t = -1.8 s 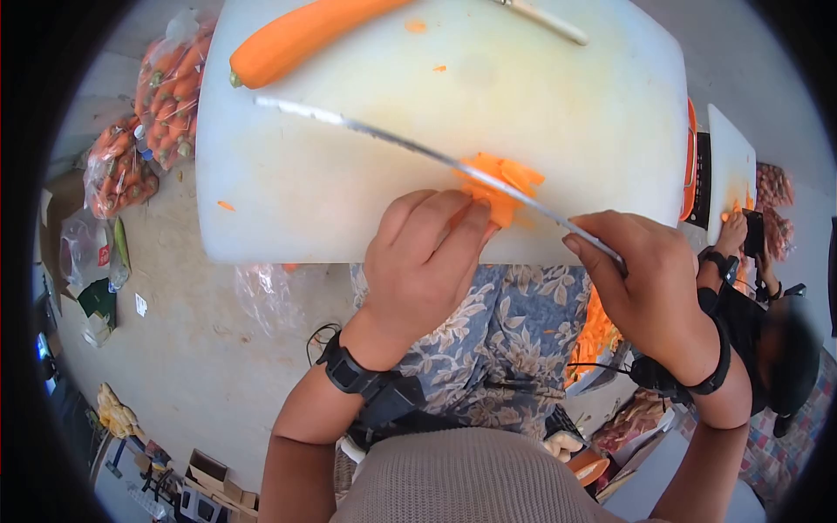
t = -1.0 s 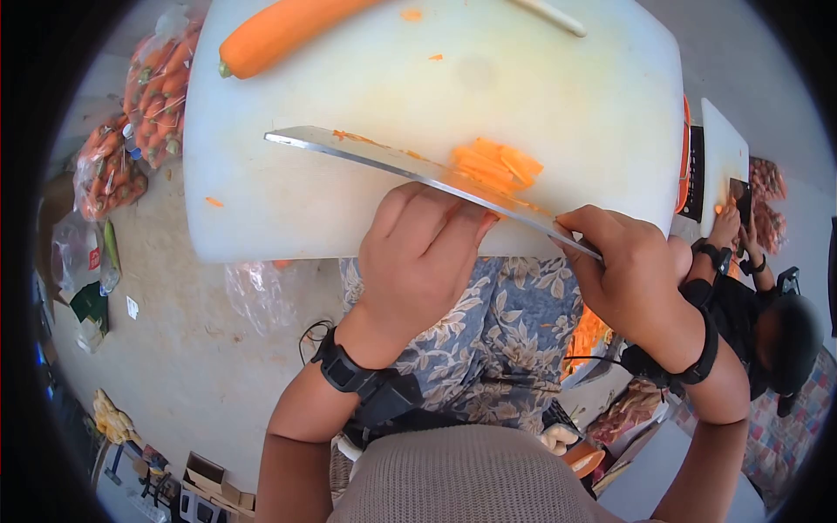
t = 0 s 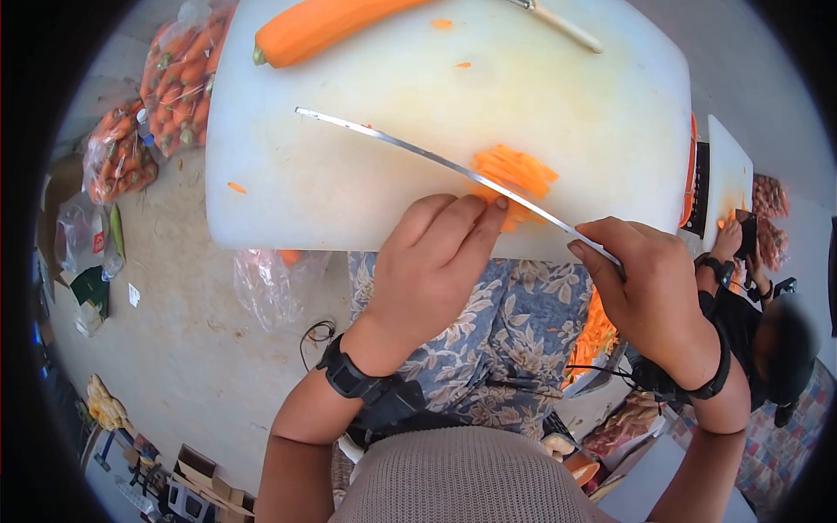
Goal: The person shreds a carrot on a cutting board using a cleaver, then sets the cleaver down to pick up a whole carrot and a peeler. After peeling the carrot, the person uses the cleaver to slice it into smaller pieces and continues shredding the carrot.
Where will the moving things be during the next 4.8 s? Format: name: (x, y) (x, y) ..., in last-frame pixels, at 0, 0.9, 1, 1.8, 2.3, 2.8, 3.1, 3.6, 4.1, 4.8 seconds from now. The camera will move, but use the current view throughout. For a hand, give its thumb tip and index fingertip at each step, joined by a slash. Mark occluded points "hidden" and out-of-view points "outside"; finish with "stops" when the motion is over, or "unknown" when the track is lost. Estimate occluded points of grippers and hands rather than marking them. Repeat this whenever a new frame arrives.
steel cleaver: (451, 166) (460, 153) (456, 174) (454, 143) (458, 178) (439, 190) (438, 175) (440, 192) (425, 209) (449, 207)
left hand: (474, 240)/(494, 205) (476, 234)/(496, 207) (475, 235)/(494, 207) (480, 228)/(493, 205) (478, 229)/(491, 211) (475, 239)/(488, 214) (481, 237)/(491, 215) (472, 239)/(486, 220) stops
right hand: (590, 260)/(588, 241) (589, 252)/(594, 240) (591, 265)/(594, 251) (561, 234)/(570, 227) (592, 272)/(595, 260) (583, 262)/(579, 246) (563, 246)/(570, 239) (580, 277)/(582, 259) (574, 280)/(567, 263) (587, 284)/(584, 271)

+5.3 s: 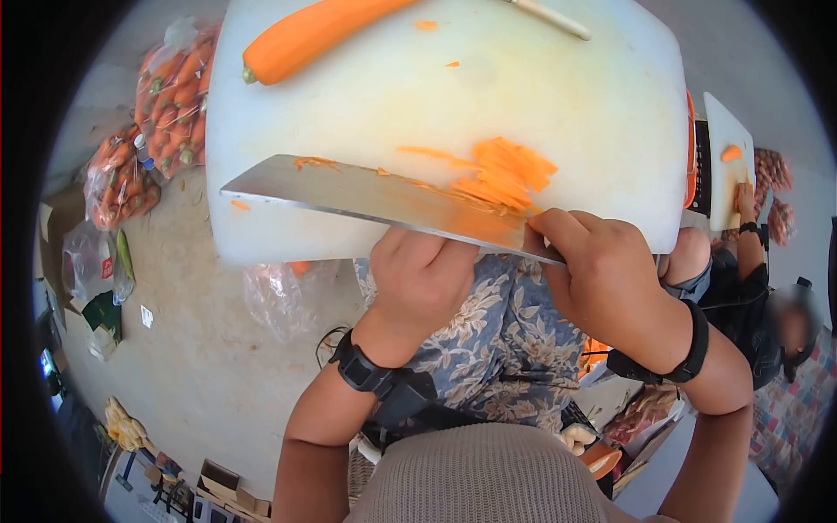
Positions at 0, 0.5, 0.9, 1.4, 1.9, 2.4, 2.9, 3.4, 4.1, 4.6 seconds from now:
steel cleaver: (392, 201) (423, 226) (423, 217) (416, 203) (416, 202) (409, 194) (415, 192) (500, 121) (476, 175) (639, 131)
pile of carrot slices and shreds: (505, 177) (502, 182) (502, 178) (503, 179) (503, 178) (499, 181) (500, 181) (490, 191) (542, 171) hidden
left hand: (460, 235)/(482, 213) (456, 233)/(474, 215) (455, 237)/(471, 218) (456, 231)/(469, 217) (456, 235)/(472, 215) (455, 238)/(468, 215) (456, 238)/(468, 218) (438, 226)/(452, 190) (302, 193)/(292, 165) (293, 200)/(286, 166)
right hand: (563, 261)/(543, 232) (595, 287)/(577, 257) (591, 275)/(572, 251) (568, 271)/(562, 249) (564, 268)/(558, 251) (569, 269)/(565, 243) (553, 263)/(551, 245) (585, 261)/(590, 262) (524, 251)/(535, 251) (640, 187)/(634, 195)

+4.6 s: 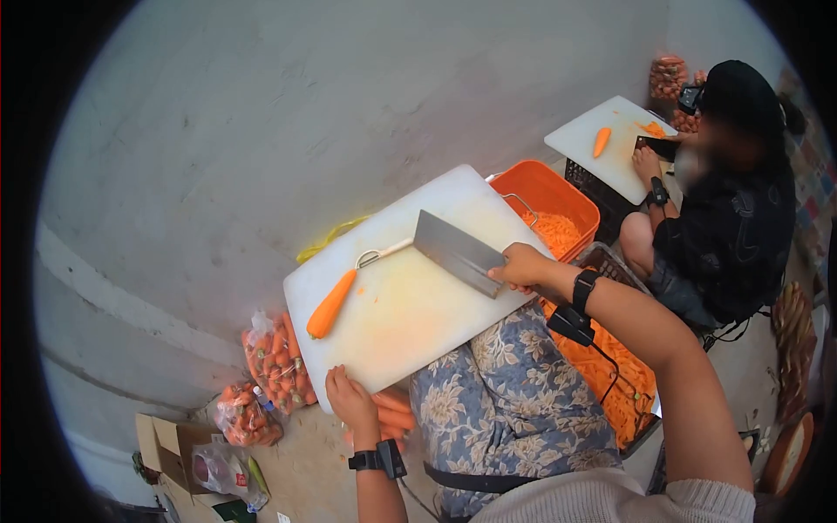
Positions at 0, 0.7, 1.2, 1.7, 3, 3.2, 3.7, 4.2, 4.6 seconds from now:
steel cleaver: (460, 254) (505, 194) (479, 257) (481, 247) (480, 247) (478, 252) (427, 267) (428, 272) (410, 265)
peeled carrot: (331, 305) (331, 305) (331, 305) (350, 304) (387, 290) (411, 298) (427, 305) (428, 307) (420, 307)
left hand: (348, 380)/(339, 367) (349, 381)/(340, 368) (335, 343)/(313, 331) (352, 326)/(332, 318) (397, 292)/(375, 275) (419, 310)/(402, 288) (434, 324)/(418, 301) (444, 321)/(423, 301) (442, 320)/(420, 301)
right hand: (487, 274)/(501, 278) (539, 230)/(550, 230) (534, 271)/(539, 259) (547, 256)/(539, 252) (544, 260)/(540, 255) (543, 265)/(539, 262) (489, 292)/(505, 295) (486, 299)/(503, 302) (473, 294)/(488, 296)

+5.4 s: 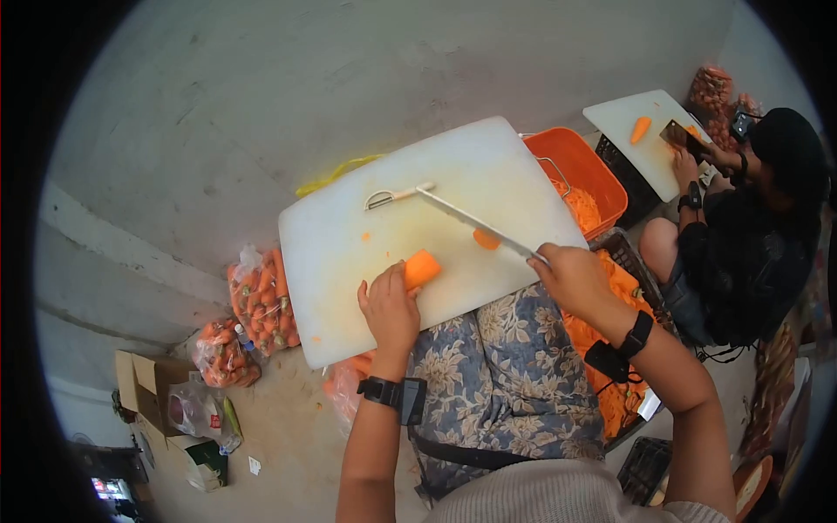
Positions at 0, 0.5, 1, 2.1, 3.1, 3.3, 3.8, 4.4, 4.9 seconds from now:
steel cleaver: (477, 225) (517, 190) (518, 190) (528, 181) (506, 204) (485, 203) (467, 229) (470, 226) (469, 277)
peeled carrot: (405, 278) (417, 269) (435, 282) (435, 282) (407, 284) (414, 283) (414, 288) (415, 283) (404, 291)
round carrot end piece: (485, 239) (485, 239) (485, 239) (543, 273) hidden hidden hidden hidden hidden
left hand: (416, 289)/(403, 263) (413, 288)/(395, 255) (471, 276)/(447, 233) (570, 296)/(558, 247) (433, 297)/(408, 279) (440, 297)/(411, 277) (430, 302)/(404, 279) (432, 289)/(412, 268) (494, 293)/(487, 271)
right hand: (533, 263)/(549, 266) (563, 224)/(570, 221) (569, 225)/(571, 220) (567, 222)/(577, 220) (561, 235)/(568, 230) (535, 250)/(544, 248) (517, 257)/(530, 261) (519, 262)/(532, 266) (563, 332)/(558, 303)

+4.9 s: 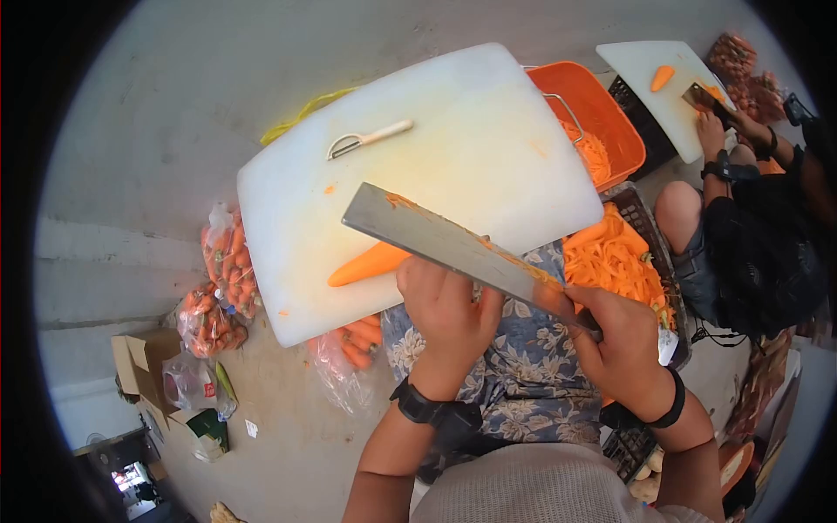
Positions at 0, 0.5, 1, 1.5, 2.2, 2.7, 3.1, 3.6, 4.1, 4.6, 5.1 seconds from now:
steel cleaver: (458, 251) (571, 279) (529, 243) (468, 298) (644, 317) (685, 346) (708, 323) (661, 233) (456, 175) (384, 246) (426, 278)
peeled carrot: (373, 263) (373, 263) (373, 263) (373, 263) (373, 263) (373, 263) (373, 263) (373, 263) (378, 261) (372, 272) (420, 253)
left hand: (491, 274)/(482, 247) (578, 315)/(582, 292) (398, 303)/(387, 288) (584, 397)/(568, 299) (678, 390)/(697, 324) (658, 349)/(658, 290) (619, 319)/(615, 290) (574, 310)/(556, 287) (414, 283)/(387, 250) (427, 279)/(415, 259) (442, 298)/(435, 274)
right hand: (574, 329)/(573, 295) (655, 360)/(670, 332) (592, 339)/(599, 314) (581, 337)/(576, 310) (691, 368)/(702, 354) (710, 388)/(723, 371) (726, 386)/(741, 374) (672, 318)/(679, 311) (514, 253)/(521, 251) (488, 262)/(464, 237) (541, 274)/(497, 240)

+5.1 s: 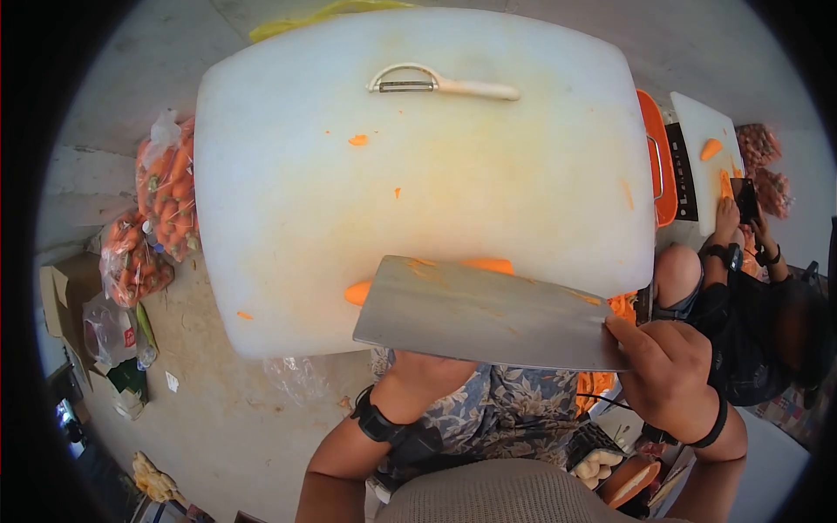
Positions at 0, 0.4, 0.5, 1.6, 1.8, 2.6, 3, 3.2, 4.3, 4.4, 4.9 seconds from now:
steel cleaver: (487, 315) (490, 314) (488, 312) (480, 325) (470, 320) (440, 295) (434, 281) (423, 278) (473, 325) (469, 323) (431, 302)
peeled carrot: (464, 264) (460, 266) (460, 266) (447, 270) (448, 269) (402, 287) (377, 297) (379, 299) (446, 273) (446, 272) hidden
left hand: (483, 331)/(485, 302) (485, 333)/(491, 306) (485, 333)/(491, 307) (486, 342)/(491, 315) (487, 342)/(491, 313) (481, 315)/(495, 298) (497, 310)/(492, 300) (503, 309)/(493, 296) (483, 339)/(488, 316) (484, 340)/(489, 318) (490, 320)/(500, 303)
right hand: (629, 356)/(615, 319) (634, 344)/(614, 304) (634, 343)/(613, 302) (628, 349)/(609, 304) (619, 346)/(601, 302) (592, 318)/(575, 287) (584, 303)/(578, 293) (576, 296)/(553, 274) (618, 341)/(603, 302) (616, 338)/(600, 302) (586, 310)/(562, 280)

